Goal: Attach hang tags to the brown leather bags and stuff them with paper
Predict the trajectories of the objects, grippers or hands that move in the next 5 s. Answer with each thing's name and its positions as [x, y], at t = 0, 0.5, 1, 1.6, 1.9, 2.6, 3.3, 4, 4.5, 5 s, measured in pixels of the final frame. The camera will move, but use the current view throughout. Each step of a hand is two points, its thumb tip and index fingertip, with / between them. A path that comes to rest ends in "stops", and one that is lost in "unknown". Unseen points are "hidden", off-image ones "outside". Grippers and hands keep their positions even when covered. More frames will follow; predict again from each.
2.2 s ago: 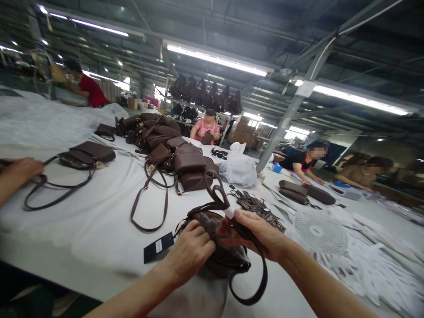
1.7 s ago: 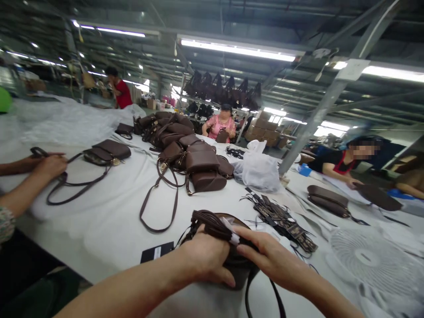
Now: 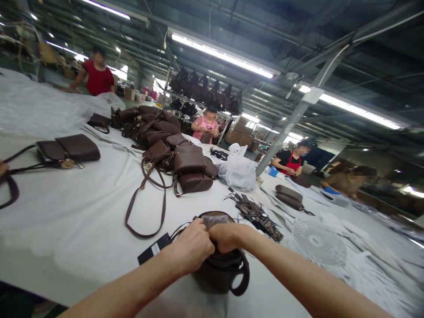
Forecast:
brown leather bag with handle and tag: [217, 254] [218, 257] [220, 251] [225, 251] [224, 253] [219, 259] [216, 255] [227, 278] [235, 283] [237, 287]
left hand: [205, 255]/[202, 257] [227, 243]/[232, 245] [214, 227]/[217, 226] [216, 218]/[221, 219] [216, 223]/[221, 220] [236, 265]/[242, 252] [240, 259]/[240, 269] [226, 246]/[229, 254] [240, 265]/[242, 272] [224, 243]/[229, 249]

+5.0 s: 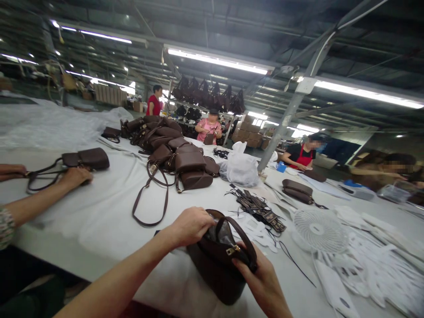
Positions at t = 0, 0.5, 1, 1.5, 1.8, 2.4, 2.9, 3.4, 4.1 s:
brown leather bag with handle and tag: [220, 259] [219, 260] [220, 258] [240, 289] [255, 301] [255, 294] [261, 296] [262, 297] [271, 285]
left hand: [209, 224]/[215, 229] [216, 222]/[221, 227] [234, 251]/[235, 250] [239, 263]/[232, 263] [245, 269]/[239, 275] [253, 291]/[258, 284] [255, 305]/[259, 303] [251, 292]/[261, 290] [247, 283]/[260, 269]
right hand: [235, 257]/[232, 249] [236, 257]/[233, 246] [236, 260]/[233, 254] [264, 292]/[258, 285] [285, 298]/[282, 297] [288, 258]/[285, 257] [268, 270]/[263, 274] [270, 288]/[266, 287] [260, 287]/[253, 280]

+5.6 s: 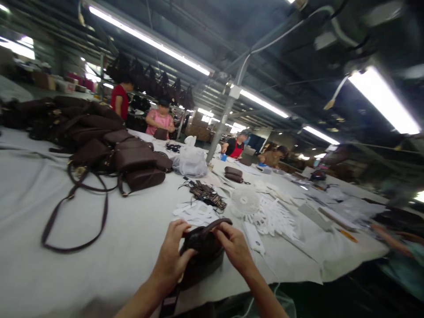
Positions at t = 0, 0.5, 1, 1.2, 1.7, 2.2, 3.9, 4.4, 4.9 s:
brown leather bag with handle and tag: [201, 254] [201, 249] [201, 245] [194, 255] [197, 239] [198, 242] [190, 257] [192, 235] [179, 253]

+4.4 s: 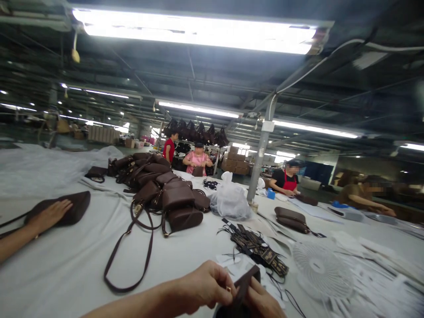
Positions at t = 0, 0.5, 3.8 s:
brown leather bag with handle and tag: [237, 302] outside hidden
brown leather bag with long strap: [178, 195] [178, 195] [196, 294]
left hand: [231, 302]/[233, 298] [224, 293]/[218, 288] unknown
right hand: [242, 299]/[227, 289] [235, 289]/[230, 296] [224, 308]/[221, 293]

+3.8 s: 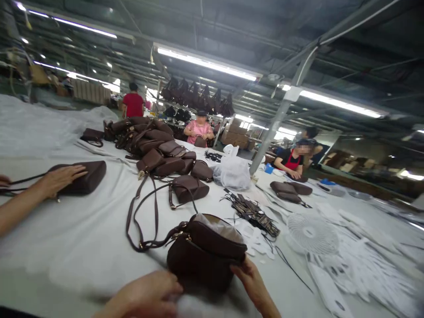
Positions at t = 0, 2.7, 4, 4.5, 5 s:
brown leather bag with long strap: [207, 254] [200, 259] [200, 259] [193, 267] [197, 269]
black hang tag with string: hidden [284, 217] outside [191, 272] [192, 274]
right hand: [230, 264]/[226, 251] [289, 227]/[285, 224] outside/[178, 291] [176, 262]/[179, 265] [176, 233]/[178, 241]

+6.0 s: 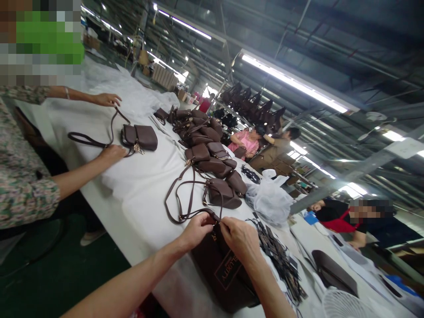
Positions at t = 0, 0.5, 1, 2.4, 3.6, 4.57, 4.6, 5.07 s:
brown leather bag with long strap: [225, 268] [226, 268] [229, 273] [232, 275] [233, 280] stops
left hand: [216, 226]/[218, 222] [219, 216]/[215, 221] [220, 221]/[216, 227] [216, 241]/[220, 230] [205, 228]/[211, 233] [214, 228]/[215, 229] stops
right hand: [223, 223]/[225, 230] [221, 222]/[224, 229] [226, 230]/[225, 236] [225, 229]/[225, 235] [215, 232]/[210, 232] [217, 229]/[215, 235] stops

